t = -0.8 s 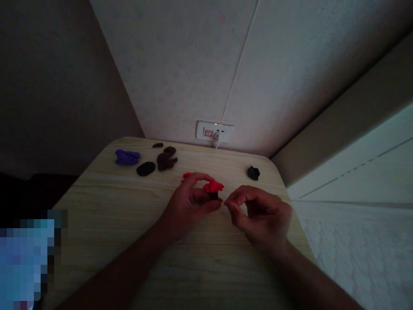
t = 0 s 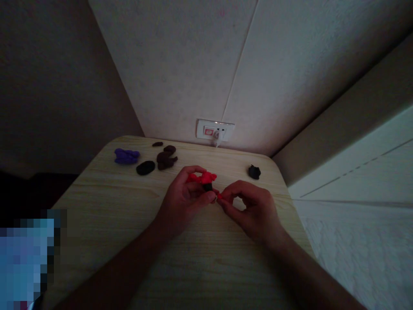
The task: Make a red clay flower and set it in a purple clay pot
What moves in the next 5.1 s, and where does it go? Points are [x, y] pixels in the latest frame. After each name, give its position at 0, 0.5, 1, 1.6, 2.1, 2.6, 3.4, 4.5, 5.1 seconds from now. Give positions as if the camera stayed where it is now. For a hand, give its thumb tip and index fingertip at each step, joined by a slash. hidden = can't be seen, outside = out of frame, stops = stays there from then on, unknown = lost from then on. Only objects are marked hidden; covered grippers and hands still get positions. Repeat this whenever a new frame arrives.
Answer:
small red clay petal: [219, 196] [218, 199] [217, 199] [217, 201] [216, 196] [215, 194] [216, 192] [214, 190] [222, 186]
right hand: [221, 201]/[222, 200] [216, 202]/[219, 200] [214, 201]/[215, 201] [213, 202]/[217, 206] [211, 200]/[214, 202] [214, 197]/[217, 203] [219, 195]/[222, 199] [216, 194]/[215, 194] [220, 187]/[223, 191]

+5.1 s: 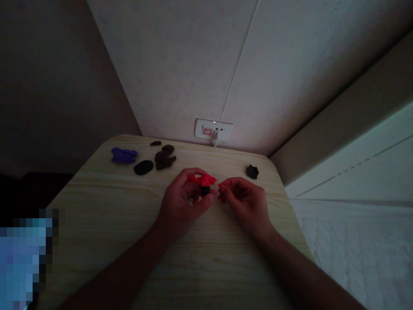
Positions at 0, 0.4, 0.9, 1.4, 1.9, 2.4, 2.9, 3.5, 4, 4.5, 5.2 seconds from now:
left hand: [214, 193]/[204, 175] [214, 192]/[202, 173] [215, 198]/[209, 178] [214, 198]/[211, 178] [215, 198]/[211, 178] [215, 197]/[209, 177] [213, 195]/[206, 176] [214, 194]/[207, 175] [216, 197]/[212, 177] [218, 197]/[211, 179] [221, 200]/[213, 182]
right hand: [219, 187]/[221, 190] [216, 191]/[215, 194] [217, 191]/[219, 194] [216, 190]/[220, 193] [219, 193]/[215, 191] [215, 190]/[214, 190] [217, 187]/[217, 192] [218, 186]/[217, 190] [230, 190]/[222, 191] [226, 192]/[223, 192] [224, 193]/[222, 195]

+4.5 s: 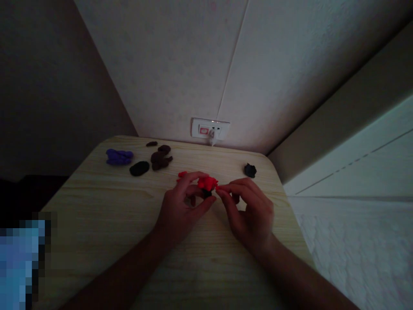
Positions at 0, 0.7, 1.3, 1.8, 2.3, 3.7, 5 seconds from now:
right hand: [222, 192]/[218, 192] [220, 193]/[218, 195] [222, 194]/[217, 197] [221, 194]/[220, 201] [221, 195]/[218, 200] [222, 197]/[219, 199] [221, 187]/[223, 176]

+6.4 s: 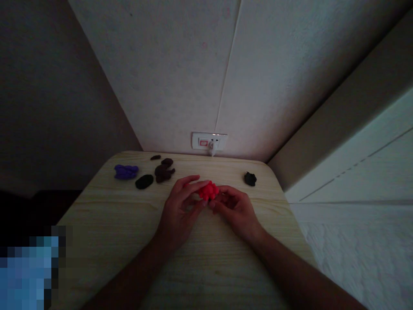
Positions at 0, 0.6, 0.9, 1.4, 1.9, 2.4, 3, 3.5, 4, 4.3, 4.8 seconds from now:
red clay flower with dark stem: [209, 193] [222, 186] [242, 169] [274, 171] [265, 169] [256, 176] [258, 175] [256, 174] [257, 176] [255, 177] [251, 176]
left hand: [206, 199]/[208, 184] [202, 196]/[193, 182] [209, 202]/[212, 200] [246, 197]/[253, 189] [251, 179]/[252, 176] [247, 182]/[247, 173] [247, 183]/[246, 176] [250, 185]/[248, 178] stops
right hand: [207, 206]/[211, 195] [217, 196]/[223, 190] [239, 180]/[241, 173] [270, 178]/[271, 175] [260, 175]/[261, 171] [252, 181]/[253, 175] stops

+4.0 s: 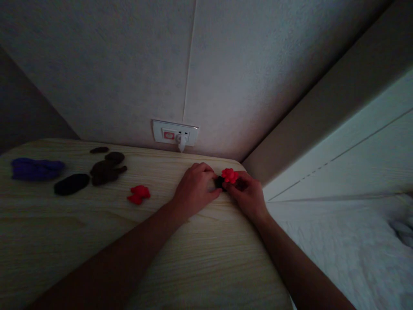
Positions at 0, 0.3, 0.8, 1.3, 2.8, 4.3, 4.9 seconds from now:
red clay flower with dark stem: [229, 177] [227, 179] [222, 178] [224, 178] [156, 204] [151, 201] [151, 201]
lumpy dark green clay piece: [219, 182] [218, 182] [217, 183] [218, 182] [92, 293] [117, 271] [160, 241]
left hand: [219, 189]/[218, 181] [219, 189]/[218, 182] [220, 188]/[219, 180] [220, 188]/[220, 180] [84, 294]/[91, 284] [112, 269]/[119, 265] [162, 237]/[165, 245]
right hand: [223, 182]/[225, 178] [221, 183]/[224, 179] [223, 184]/[225, 179] [223, 183]/[225, 182] [160, 219]/[164, 217] [144, 234]/[151, 237] [151, 250]/[163, 244]

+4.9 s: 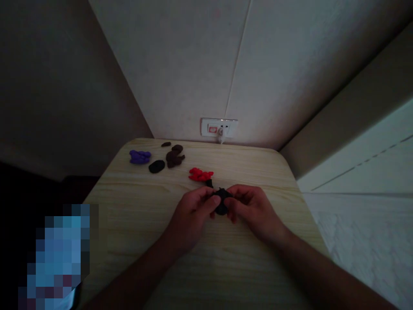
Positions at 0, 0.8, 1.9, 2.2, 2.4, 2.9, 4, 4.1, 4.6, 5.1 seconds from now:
left hand: [224, 196]/[226, 204] [225, 198]/[224, 202] [223, 201]/[211, 179] [224, 205]/[222, 190] [223, 206]/[221, 190] [221, 205]/[224, 196] [229, 208]/[223, 200] [229, 206]/[225, 201] [227, 206]/[226, 202] [226, 205]/[217, 200]
right hand: [220, 203]/[224, 204] [226, 199]/[227, 205] [221, 211]/[219, 194] [224, 210]/[219, 193] [223, 213]/[218, 197] [227, 207]/[224, 198] [227, 204]/[227, 198] [228, 203]/[225, 201] [234, 197]/[228, 197] [229, 206]/[228, 193]

